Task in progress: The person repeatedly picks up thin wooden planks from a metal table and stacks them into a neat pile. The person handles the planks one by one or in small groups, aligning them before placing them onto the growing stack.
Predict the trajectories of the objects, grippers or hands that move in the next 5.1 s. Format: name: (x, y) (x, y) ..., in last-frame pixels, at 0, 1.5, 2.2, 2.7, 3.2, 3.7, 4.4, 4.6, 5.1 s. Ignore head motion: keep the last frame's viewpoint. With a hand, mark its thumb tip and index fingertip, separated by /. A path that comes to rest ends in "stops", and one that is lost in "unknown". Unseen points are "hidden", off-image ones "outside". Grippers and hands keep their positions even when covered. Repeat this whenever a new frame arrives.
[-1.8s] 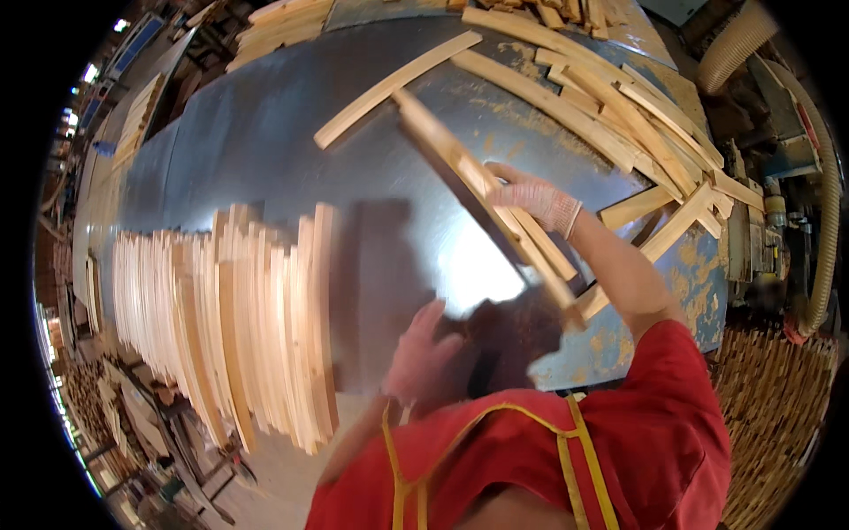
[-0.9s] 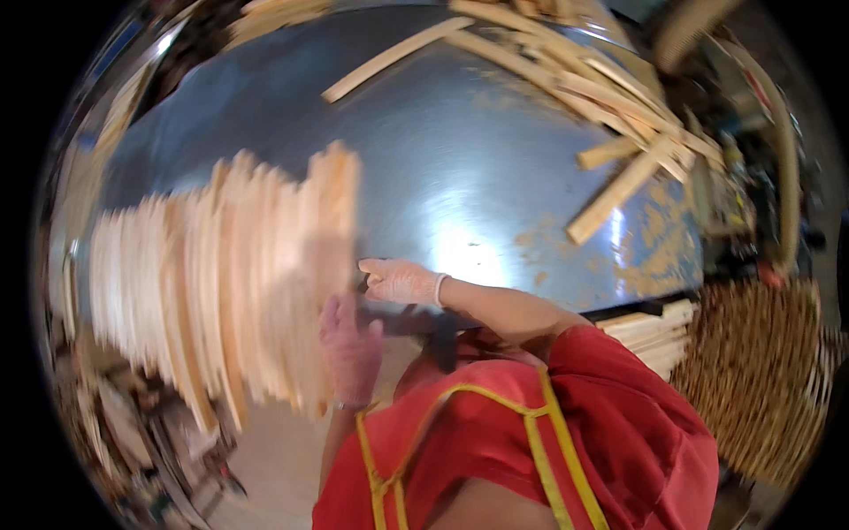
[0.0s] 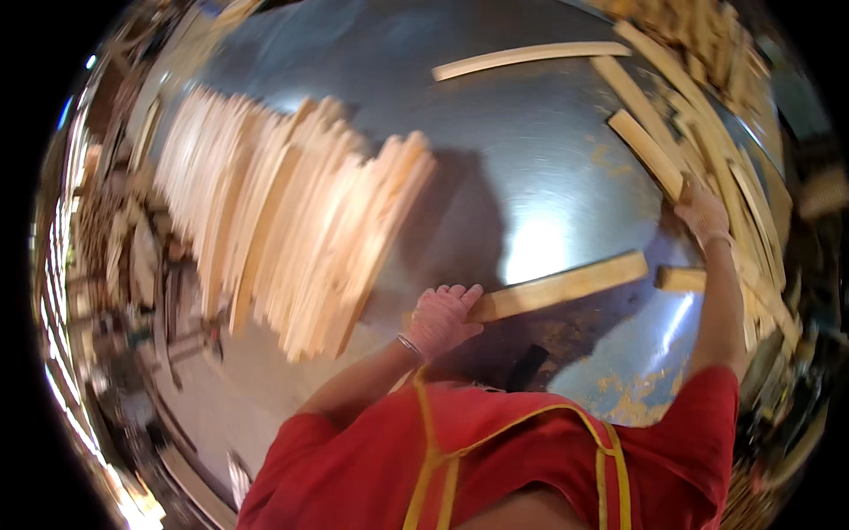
thin wooden plank: (537, 294) (240, 218) hidden hidden hidden hidden hidden hidden hidden
thin wooden plank: (670, 172) (383, 276) (396, 271) (396, 271) hidden hidden hidden hidden hidden
thin wooden plank: hidden (562, 228) (612, 193) (417, 276) (407, 273) (405, 269) (405, 269) (405, 269) hidden
thin wooden plank: hidden hidden hidden hidden hidden (721, 254) (509, 250) (400, 281) (413, 275)
left hand: (476, 327)/(476, 290) (254, 224)/(249, 218) (292, 312)/(265, 293) (290, 335)/(307, 335) (282, 304)/(280, 270) (230, 282)/(212, 262) (316, 366)/(315, 364) (329, 349)/(343, 353) (332, 311)/(328, 275)
right hand: (679, 202)/(693, 176) (377, 287)/(403, 254) (624, 213)/(628, 176) (438, 220)/(447, 224) (407, 256)/(443, 222) (466, 240)/(490, 205) (536, 216)/(536, 214) (422, 259)/(433, 257) (414, 263)/(443, 233)

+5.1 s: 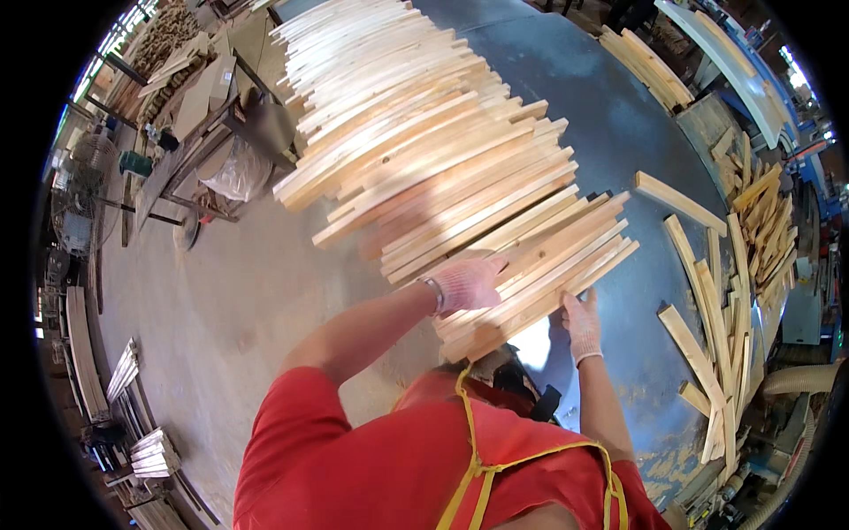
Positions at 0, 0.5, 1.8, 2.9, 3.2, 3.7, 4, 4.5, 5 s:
thin wooden plank: (691, 355) (701, 339) (591, 330) hidden hidden hidden hidden hidden hidden
thin wooden plank: hidden (713, 301) (578, 334) hidden hidden hidden hidden hidden hidden
bundle of wooden planks: hidden hidden hidden (571, 296) (704, 219) (553, 284) (546, 288) (535, 278) (535, 261)
left hand: (488, 290)/(494, 256) (320, 183)/(325, 152) (538, 359)/(524, 354) (578, 274)/(543, 251) (665, 245)/(637, 176) (488, 277)/(501, 258) (446, 290)/(465, 261) (407, 202)/(394, 186) (459, 243)/(460, 228)
right hand: (562, 293)/(581, 283) (657, 318)/(672, 299) (613, 298)/(608, 297) (609, 289)/(612, 289) (717, 273)/(728, 261) (547, 350)/(575, 327) (573, 334)/(584, 323) (571, 299)/(576, 290) (539, 301)/(544, 308)

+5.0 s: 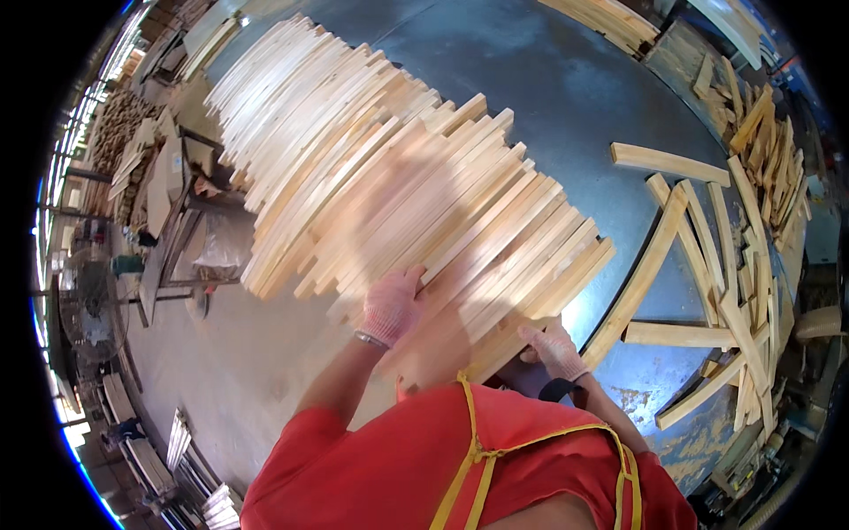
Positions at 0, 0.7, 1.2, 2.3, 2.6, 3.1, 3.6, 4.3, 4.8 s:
bundle of wooden planks: (508, 289) (385, 166) (369, 155) (369, 155) (369, 155) (369, 155) (369, 155) hidden hidden
thin wooden plank: (643, 272) (643, 272) (567, 210) (389, 180) (389, 180) hidden hidden hidden hidden
thin wooden plank: (679, 335) (679, 335) (679, 335) (519, 253) (461, 210) (410, 179) hidden hidden hidden
thin wooden plank: hidden hidden hidden (667, 304) (649, 307) (561, 278) (412, 194) (379, 184) hidden
thin wooden plank: hidden hidden hidden (769, 356) (769, 356) (672, 302) (560, 230) (391, 195) hidden
thin wooden plank: (700, 394) (700, 394) (700, 394) (700, 394) (700, 394) (700, 394) (700, 394) (700, 394) (646, 323)
left hand: (422, 294)/(420, 277) (323, 178)/(324, 162) (396, 202)/(394, 156) (462, 284)/(475, 242) (401, 249)/(409, 233) (520, 293)/(531, 257) (400, 226)/(403, 196) (318, 190)/(308, 161) (477, 248)/(491, 202)
right hand: (521, 329)/(534, 327) (383, 199)/(401, 201) (555, 252)/(574, 246) (574, 263)/(584, 254) (617, 303)/(621, 289) (666, 322)/(681, 298) (581, 305)/(603, 281) (563, 271)/(582, 247) (611, 315)/(618, 304)

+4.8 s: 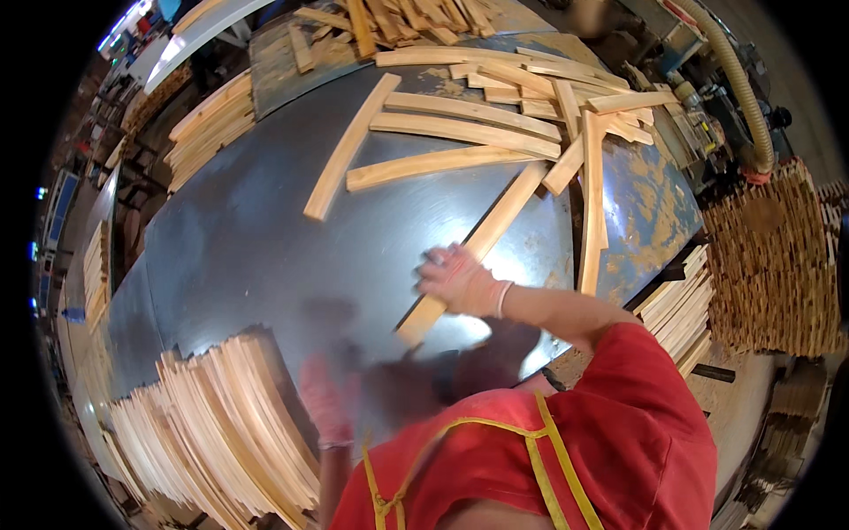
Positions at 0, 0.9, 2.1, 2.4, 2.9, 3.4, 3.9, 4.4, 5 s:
thin wooden plank: (475, 252) (288, 432) hidden hidden hidden hidden hidden hidden hidden
thin wooden plank: (592, 201) (390, 320) hidden hidden hidden hidden hidden hidden hidden
thin wooden plank: hidden hidden (431, 191) (385, 246) (351, 335) (277, 394) (296, 407) (296, 407) hidden
thin wooden plank: hidden hidden (478, 187) (456, 190) (363, 329) (288, 392) (305, 407) (305, 407) hidden
thin wooden plank: hidden hidden (553, 197) (553, 197) (553, 197) (540, 196) (483, 282) (371, 389) (311, 421)
thin wooden plank: hidden hidden hidden (619, 243) (619, 243) (619, 243) (619, 243) (367, 352) (457, 335)
left hand: (351, 382)/(315, 357) (324, 448)/(295, 439) (411, 298)/(380, 273) (410, 308)/(395, 298) (408, 385)/(370, 370) (334, 440)/(308, 432) (454, 327)/(433, 290) (381, 380)/(357, 371) (334, 420)/(304, 406)
right hand: (454, 285)/(446, 274) (374, 260)/(380, 241) (485, 202)/(481, 172) (458, 223)/(459, 206) (373, 376)/(381, 364) (503, 238)/(496, 213) (488, 250)/(471, 233) (441, 287)/(434, 274) (449, 281)/(454, 257)

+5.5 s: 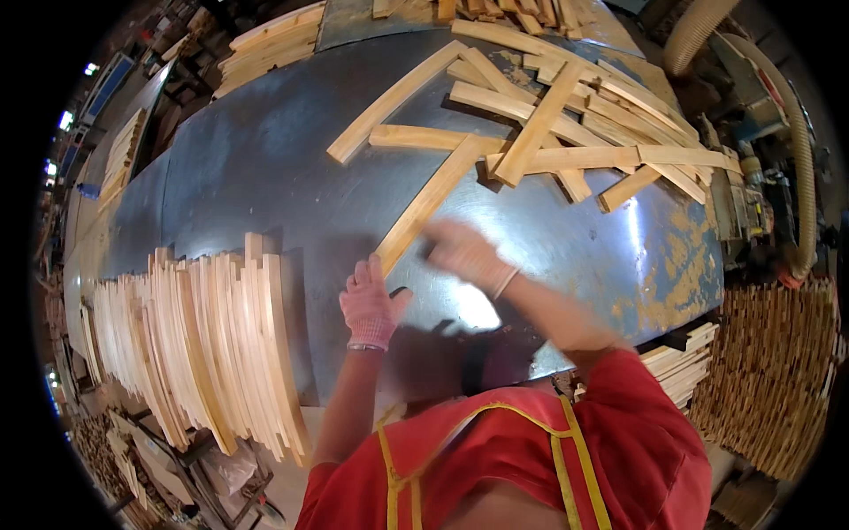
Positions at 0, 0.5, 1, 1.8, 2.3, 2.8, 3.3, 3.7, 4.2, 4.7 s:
thin wooden plank: (424, 205) (379, 277) (305, 380) (271, 384) (271, 384) hidden hidden hidden hidden hidden
thin wooden plank: (564, 159) (456, 202) (341, 330) (288, 371) (288, 371) hidden hidden hidden hidden hidden
thin wooden plank: hidden (529, 137) (529, 137) (510, 181) (443, 252) (340, 353) (299, 350) (294, 358) hidden hidden
thin wooden plank: (537, 122) (537, 122) (537, 122) (537, 122) (537, 122) (332, 110) (341, 166) (341, 166) (337, 166) (396, 192)
thin wooden plank: hidden hidden hidden (506, 148) (488, 213) (394, 261) (308, 333) (304, 347) (304, 347) hidden
thin wooden plank: hidden (628, 182) (628, 182) (628, 182) (628, 182) (628, 182) (628, 182) (507, 269) (351, 288) (304, 358)
thin wooden plank: (438, 139) (438, 139) (438, 139) (438, 139) (438, 139) (438, 139) (438, 139) (438, 139) (433, 145) (454, 227)
left hand: (407, 296)/(376, 258) (397, 316)/(393, 301) (363, 347)/(352, 342) (413, 334)/(384, 305) (428, 341)/(408, 306) (363, 420)/(364, 397) (330, 401)/(296, 383) (421, 351)/(396, 316) (372, 338)/(354, 322) (362, 367)/(332, 342)
right hand: (445, 249)/(434, 226) (522, 226)/(530, 184) (370, 386)/(369, 371) (483, 233)/(521, 200) (488, 223)/(469, 198) (370, 280)/(381, 250) (311, 344)/(322, 342) (504, 273)/(523, 238) (405, 151)/(398, 123) (469, 271)/(476, 224)

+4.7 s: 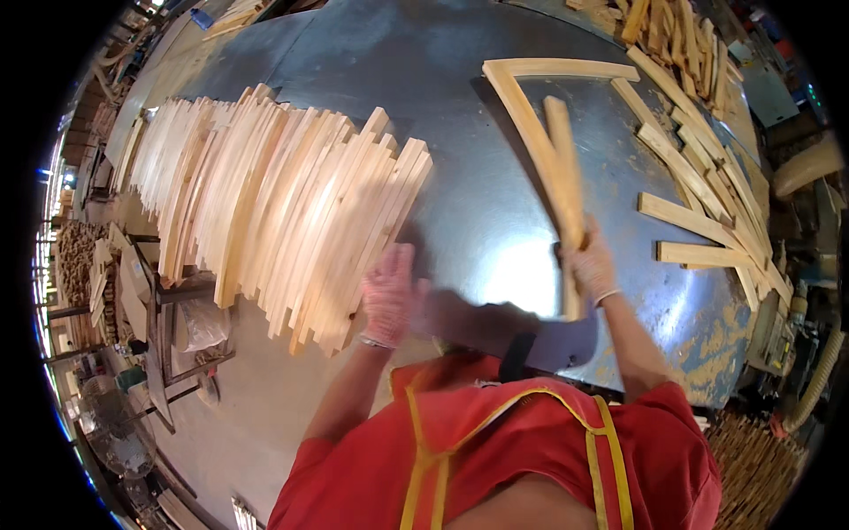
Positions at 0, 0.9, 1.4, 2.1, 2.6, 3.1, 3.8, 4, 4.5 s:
thin wooden plank: (537, 148) (409, 235) (414, 235) hidden hidden hidden hidden hidden hidden
thin wooden plank: (569, 205) (405, 236) (405, 234) hidden hidden hidden hidden hidden hidden
thin wooden plank: (690, 220) (701, 223) (582, 223) (397, 257) (397, 257) hidden hidden hidden hidden
thin wooden plank: (703, 254) (703, 254) (692, 252) (478, 276) (407, 268) (443, 248) hidden hidden hidden
thin wooden plank: hidden hidden hidden hidden (728, 271) (693, 264) (514, 269) (464, 287) (429, 273)
thin wooden plank: hidden (682, 164) (682, 164) (682, 164) (682, 164) (682, 164) (570, 155) (487, 238) (444, 245)
thin wooden plank: hidden (776, 222) (776, 222) (776, 222) (776, 222) (776, 222) (656, 261) (598, 320) (555, 340)
left hand: (418, 285)/(405, 246) (447, 279)/(443, 234) (529, 277)/(526, 240) (467, 333)/(459, 314) (432, 322)/(418, 282) (548, 294)/(556, 251) (485, 308)/(484, 288) (456, 284)/(452, 269) (439, 292)/(435, 257)
right hand: (562, 249)/(584, 214) (651, 214)/(650, 202) (701, 238)/(717, 259) (471, 304)/(480, 268) (571, 250)/(575, 240) (651, 272)/(648, 275) (579, 229)/(589, 202) (500, 316)/(508, 278) (543, 346)/(534, 329)

